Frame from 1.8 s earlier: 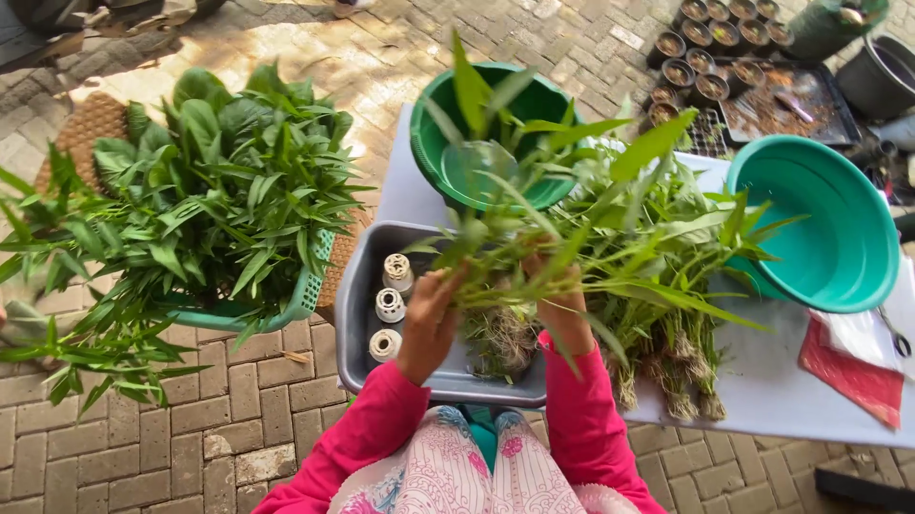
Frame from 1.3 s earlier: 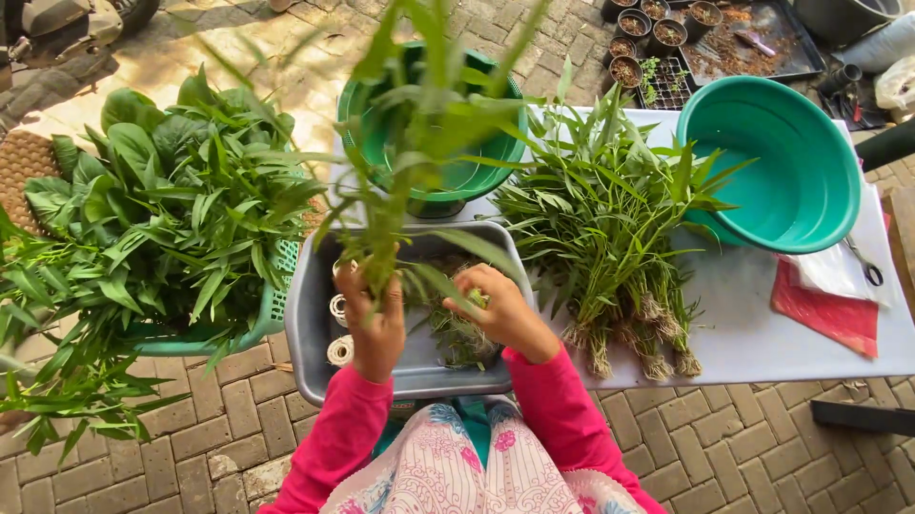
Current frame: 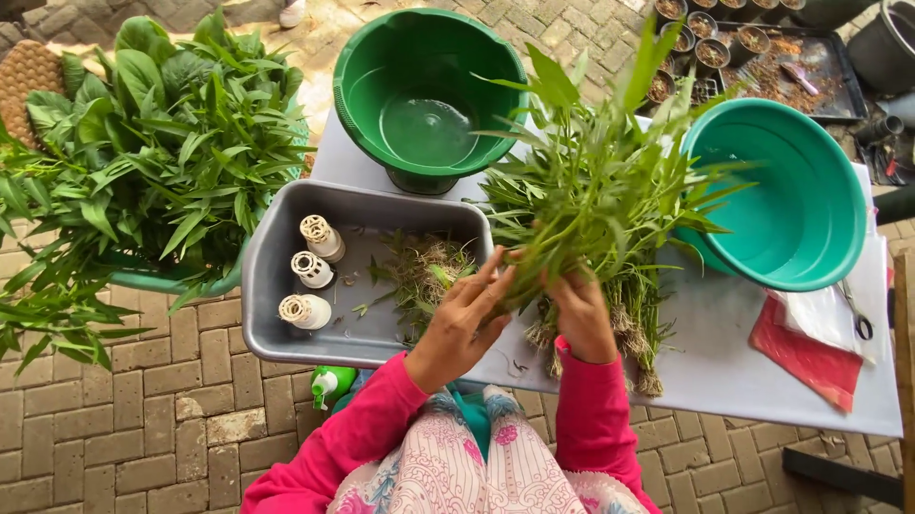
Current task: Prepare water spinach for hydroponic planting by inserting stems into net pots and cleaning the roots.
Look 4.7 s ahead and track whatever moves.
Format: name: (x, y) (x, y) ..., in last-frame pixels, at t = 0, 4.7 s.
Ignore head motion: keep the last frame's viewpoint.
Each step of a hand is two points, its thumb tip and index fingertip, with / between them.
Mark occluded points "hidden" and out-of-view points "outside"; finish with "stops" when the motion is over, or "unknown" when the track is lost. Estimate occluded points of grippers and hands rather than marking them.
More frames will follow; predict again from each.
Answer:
left hand: (507, 319)/(511, 269) outside

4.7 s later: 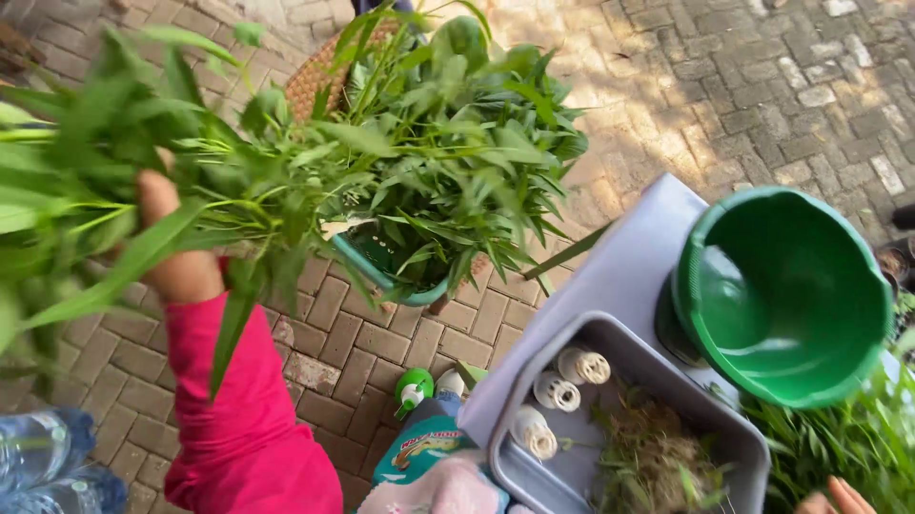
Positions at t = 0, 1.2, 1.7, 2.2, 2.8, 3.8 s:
large bunch of potted water spinach: (157, 178) outside (811, 420) (830, 437) (845, 449) (845, 449)
long-stemmed water spinach bunch: hidden hidden hidden hidden (769, 417) (581, 320)
left hand: (164, 166)/(126, 148) outside (688, 361)/(705, 356) (770, 390)/(750, 371) (752, 493)/(733, 431) (683, 469)/(702, 438)

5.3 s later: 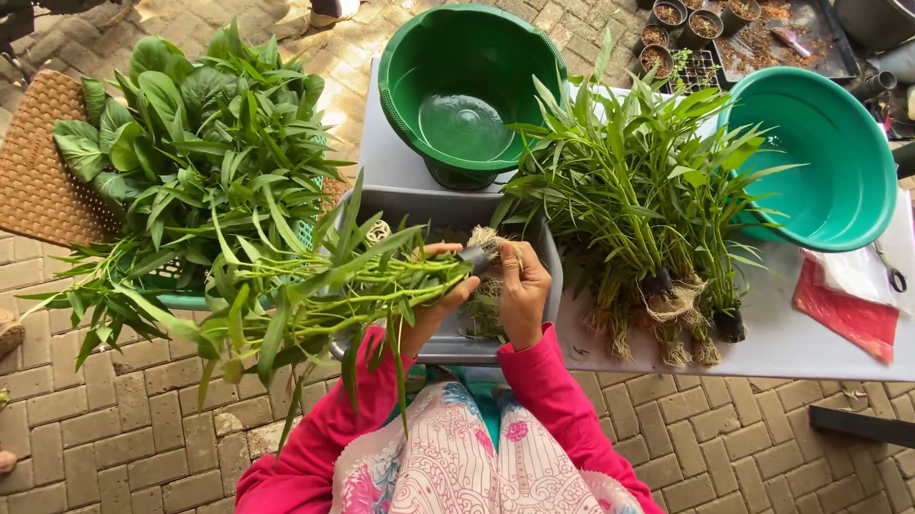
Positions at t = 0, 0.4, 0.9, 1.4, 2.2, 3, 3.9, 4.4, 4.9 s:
long-stemmed water spinach bunch: (322, 293) (343, 298) (325, 307) (302, 265) (311, 283) (313, 290) (248, 278) (311, 269) (321, 278)
net pot with black band: (475, 258) (483, 271) (479, 280) (452, 275) (459, 263) (463, 258) (419, 261) (470, 288) (476, 282)
clump of pale fibrous roots: (485, 240) (500, 262) (498, 272) (494, 272) (488, 289) (490, 291) (498, 314) (472, 331) (472, 331)
left hand: (474, 283)/(452, 243) (467, 298)/(458, 259) (471, 308)/(465, 271) (435, 295)/(432, 257) (452, 288)/(436, 252) (454, 294)/(447, 254) (410, 283)/(398, 246) (456, 307)/(452, 269) (463, 305)/(456, 268)
right hand: (508, 248)/(494, 246) (520, 241)/(498, 243) (509, 245)/(493, 232) (486, 281)/(470, 274) (491, 256)/(475, 263) (494, 258)/(486, 265) (504, 300)/(513, 296) (514, 265)/(492, 277) (516, 266)/(493, 263)

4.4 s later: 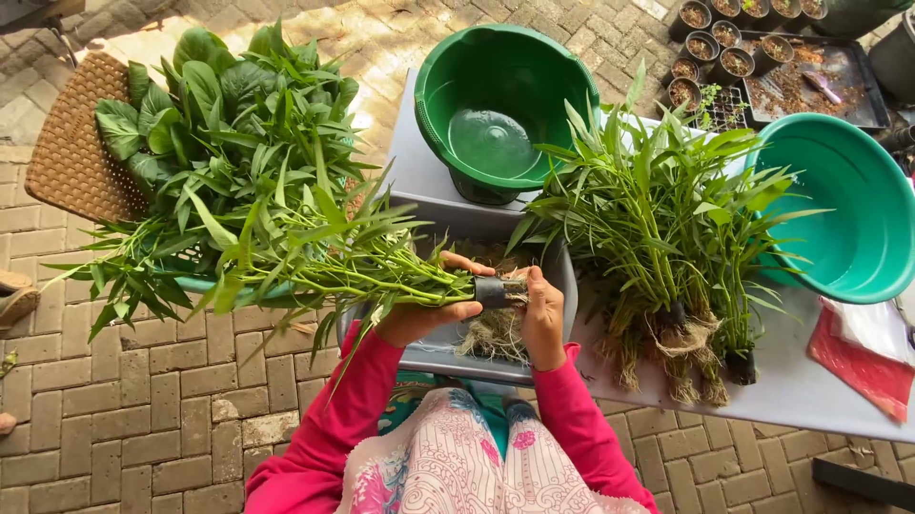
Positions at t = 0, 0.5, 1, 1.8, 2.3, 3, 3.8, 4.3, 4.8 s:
long-stemmed water spinach bunch: (336, 260) (345, 269) (338, 264) (340, 257) (268, 248) (286, 237) (273, 228) (150, 262) (135, 260)
net pot with black band: (490, 293) (496, 287) (487, 284) (481, 286) (422, 253) (447, 250) (444, 267) (433, 264) (398, 264)
left hand: (476, 310)/(475, 273) (483, 309)/(479, 272) (474, 300)/(472, 266) (468, 300)/(467, 268) (416, 268)/(414, 240) (433, 257)/(421, 221) (411, 259)/(397, 242) (330, 238)/(310, 227) (331, 242)/(314, 232)
right hand: (535, 274)/(511, 283) (537, 275)/(514, 270) (529, 282)/(508, 290) (513, 285)/(508, 301) (564, 273)/(561, 298) (519, 293)/(520, 286) (461, 284)/(460, 257) (443, 274)/(445, 237) (397, 288)/(392, 261)

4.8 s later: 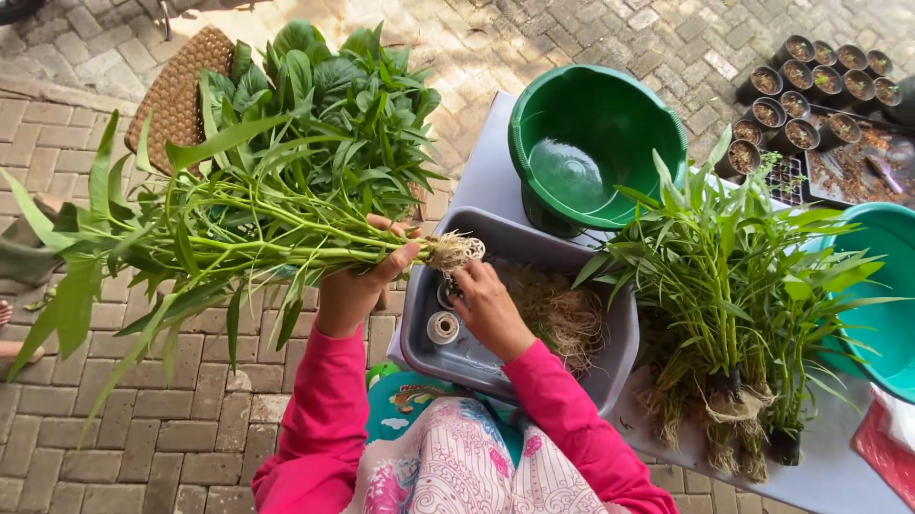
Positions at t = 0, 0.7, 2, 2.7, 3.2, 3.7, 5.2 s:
long-stemmed water spinach bunch: (236, 236) (400, 195) (448, 211) (434, 229) (445, 238) (458, 225) (475, 233)
left hand: (412, 249)/(398, 236) (504, 274)/(508, 230) (534, 265)/(545, 237) (520, 279)/(526, 230) (516, 303)/(527, 231) (486, 277)/(499, 260) (504, 299)/(522, 287)
right hand: (452, 301)/(452, 274) (523, 301)/(525, 270) (597, 301)/(589, 294) (558, 318)/(564, 308) (581, 312)/(577, 295) (570, 315)/(564, 303) (551, 318)/(555, 308)

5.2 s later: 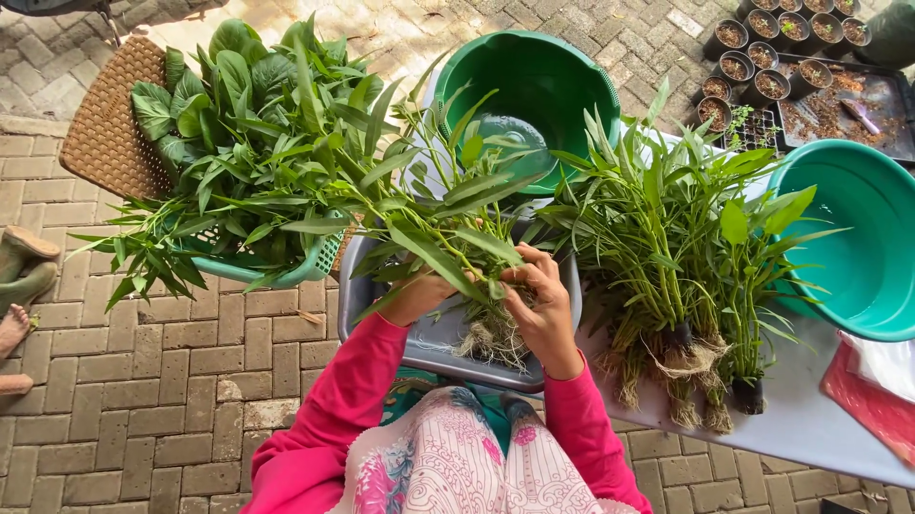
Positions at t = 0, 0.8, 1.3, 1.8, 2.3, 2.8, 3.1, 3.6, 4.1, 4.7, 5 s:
long-stemmed water spinach bunch: (422, 214) (432, 211) (424, 216) (411, 209) (410, 205) (411, 211) (436, 218) (448, 214) stops
left hand: (463, 278)/(480, 264) (486, 282)/(485, 243) (448, 268)/(471, 253) (410, 236)/(449, 222) (453, 264)/(457, 232) (446, 264)/(452, 246) (470, 274)/(473, 227) (478, 267)/(484, 244) (479, 266)/(490, 248) (484, 269)/(498, 243) (479, 262)/(491, 236)
right hand: (502, 288)/(505, 278) (520, 276)/(524, 266) (542, 271)/(539, 274) (507, 280)/(498, 265) (502, 272)/(504, 267) (542, 279)/(554, 277) (506, 273)/(512, 269) (512, 266)/(510, 254) (515, 274)/(530, 258) (509, 285)/(500, 272) (507, 282)/(500, 269)

